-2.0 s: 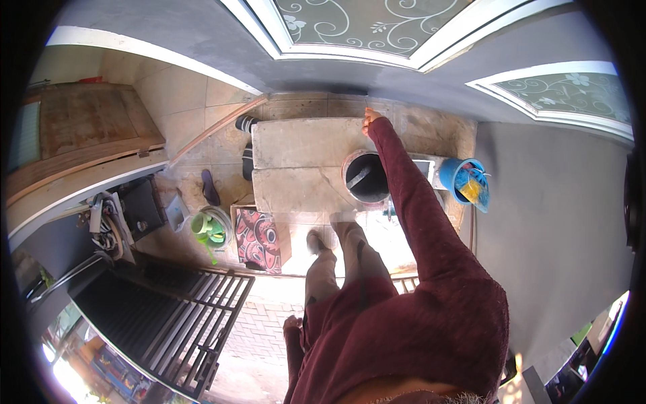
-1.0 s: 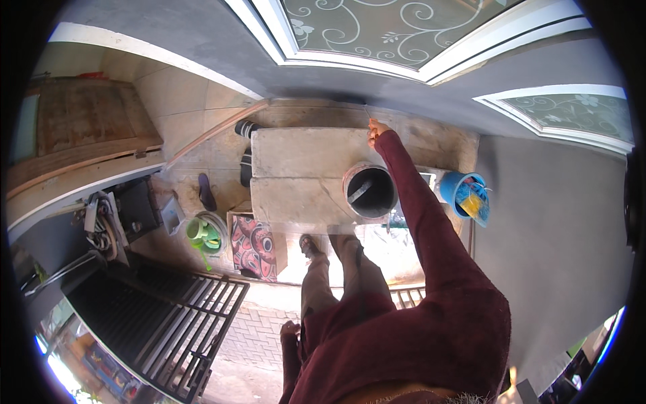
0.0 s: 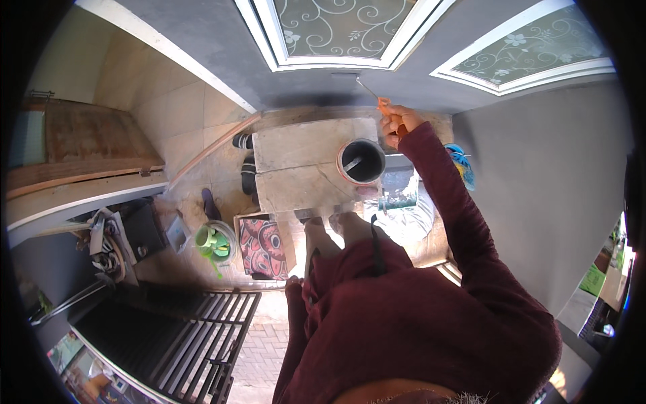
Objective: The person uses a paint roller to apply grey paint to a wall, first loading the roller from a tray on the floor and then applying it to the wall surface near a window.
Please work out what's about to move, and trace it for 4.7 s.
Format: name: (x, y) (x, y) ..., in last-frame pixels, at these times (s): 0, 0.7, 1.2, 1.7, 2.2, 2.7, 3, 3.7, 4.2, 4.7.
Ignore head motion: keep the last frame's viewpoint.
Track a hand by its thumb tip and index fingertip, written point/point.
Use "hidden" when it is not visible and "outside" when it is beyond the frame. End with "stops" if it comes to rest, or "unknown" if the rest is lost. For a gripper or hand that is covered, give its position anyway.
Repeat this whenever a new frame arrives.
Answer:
small paint roller with orange handle: (383, 103) (364, 110) (347, 112) (371, 124) (372, 117) (373, 114) (381, 114) (411, 104) (417, 104) (404, 108)
left hand: (301, 276)/(298, 280) (296, 289)/(293, 288) (308, 305)/(306, 312) (297, 293)/(294, 287) (287, 297)/(287, 297) (288, 296)/(288, 295) (285, 284)/(284, 283) (286, 266)/(286, 264) stops
right hand: (387, 106)/(387, 106) (365, 111)/(364, 108) (347, 112)/(348, 112) (369, 124)/(372, 124) (372, 116)/(373, 116) (372, 115)/(373, 117) (381, 116)/(382, 121) (416, 109)/(415, 113) (430, 112)/(427, 115) (408, 112)/(407, 116)

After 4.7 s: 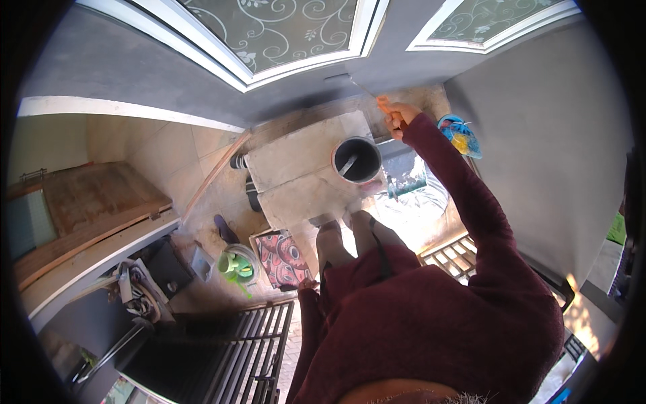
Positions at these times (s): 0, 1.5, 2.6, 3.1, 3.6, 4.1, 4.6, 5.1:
small paint roller with orange handle: (382, 101) (370, 99) (437, 229) (428, 272) (440, 266) (436, 215) (433, 195) (437, 205)
left hand: (307, 279)/(308, 277) (316, 290)/(316, 290) (317, 287)/(314, 287) (308, 270)/(311, 272) (324, 283)/(322, 282) (345, 313)/(342, 308) (355, 325)/(352, 322) (355, 321)/(351, 316)
right hand: (386, 104)/(387, 109) (374, 102)/(376, 104) (446, 246)/(434, 241) (426, 282)/(425, 284) (438, 275)/(437, 277) (437, 219)/(438, 224) (434, 195)/(433, 204) (438, 205)/(436, 214)

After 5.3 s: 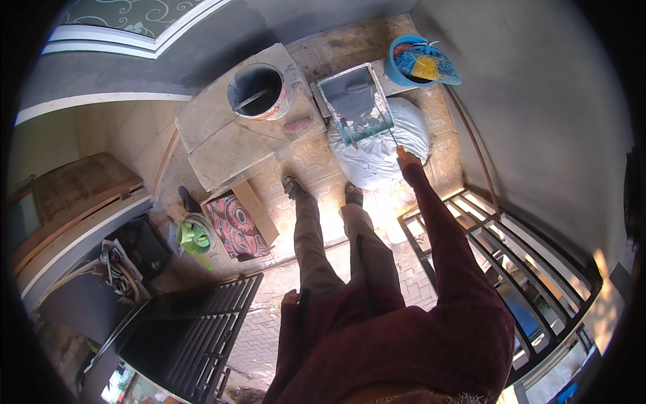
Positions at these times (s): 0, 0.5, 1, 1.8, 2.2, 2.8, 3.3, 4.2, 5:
small paint roller with orange handle: (399, 147) (392, 144) (395, 151) (398, 157) (397, 156) (398, 142) (411, 171) (341, 64) (299, 43)
left hand: (294, 292)/(294, 289) (295, 296)/(293, 290) (289, 290)/(290, 288) (291, 291)/(291, 288) (292, 289)/(292, 285) (296, 283)/(292, 278) (293, 259)/(296, 256) (312, 215)/(311, 216) (323, 206)/(294, 207)
right hand: (400, 148)/(403, 162) (394, 151)/(398, 156) (394, 156)/(398, 162) (398, 161)/(399, 167) (396, 157)/(400, 167) (396, 142)/(401, 153) (410, 178)/(408, 184) (342, 69)/(345, 80) (295, 45)/(298, 49)

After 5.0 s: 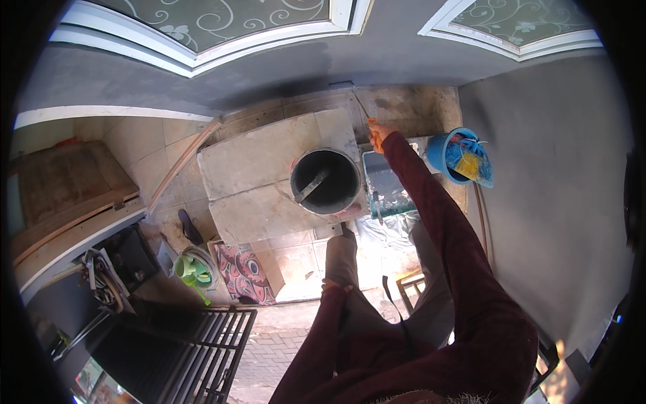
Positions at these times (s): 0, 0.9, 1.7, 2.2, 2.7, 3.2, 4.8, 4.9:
small paint roller with orange handle: (370, 122) (434, 142) (452, 155) (388, 129) (365, 120) (358, 110) (412, 137) (415, 138)
left hand: (352, 288)/(322, 281) (342, 290)/(335, 284) (346, 287)/(337, 282) (355, 282)/(333, 276) (354, 282)/(323, 279) (353, 281)/(323, 279) (342, 281)/(331, 279) (342, 282)/(331, 280)
right hand: (366, 124)/(367, 129) (441, 156)/(433, 164) (464, 171)/(456, 183) (391, 136)/(389, 142) (363, 121)/(363, 122) (356, 112)/(354, 110) (433, 154)/(422, 166) (435, 155)/(424, 167)

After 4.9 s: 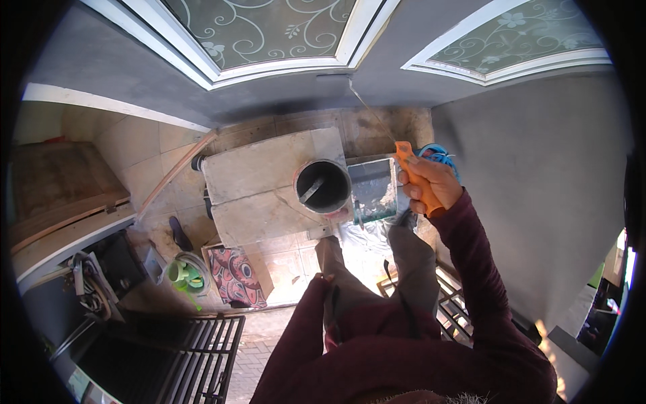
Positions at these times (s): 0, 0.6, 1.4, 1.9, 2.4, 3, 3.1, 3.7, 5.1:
small paint roller with orange handle: (403, 149) (400, 146) (411, 151) (380, 143) (358, 138) (364, 144) (368, 142) (349, 142) (343, 139)
right hand: (414, 159)/(408, 167) (411, 156)/(405, 164) (427, 159)/(418, 167) (385, 148)/(380, 153) (363, 139)/(361, 144) (369, 145)/(366, 150) (371, 146)/(368, 151) (349, 141)/(346, 142) (346, 138)/(343, 141)

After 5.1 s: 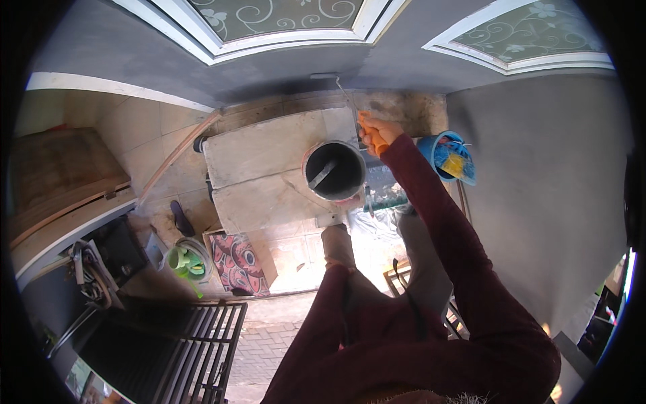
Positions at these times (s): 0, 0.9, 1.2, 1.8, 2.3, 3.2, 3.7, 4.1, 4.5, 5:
small paint roller with orange handle: (361, 118) (384, 112) (381, 110) (424, 118) (477, 123) (496, 130) (432, 122) (406, 119) (385, 119) (389, 123)
right hand: (365, 117)/(362, 121) (384, 113)/(382, 112) (383, 110)/(381, 110) (433, 124)/(426, 128) (499, 136)/(484, 139) (517, 139)/(498, 141) (445, 127)/(439, 134) (414, 123)/(407, 126) (388, 122)/(385, 123) (392, 125)/(389, 127)

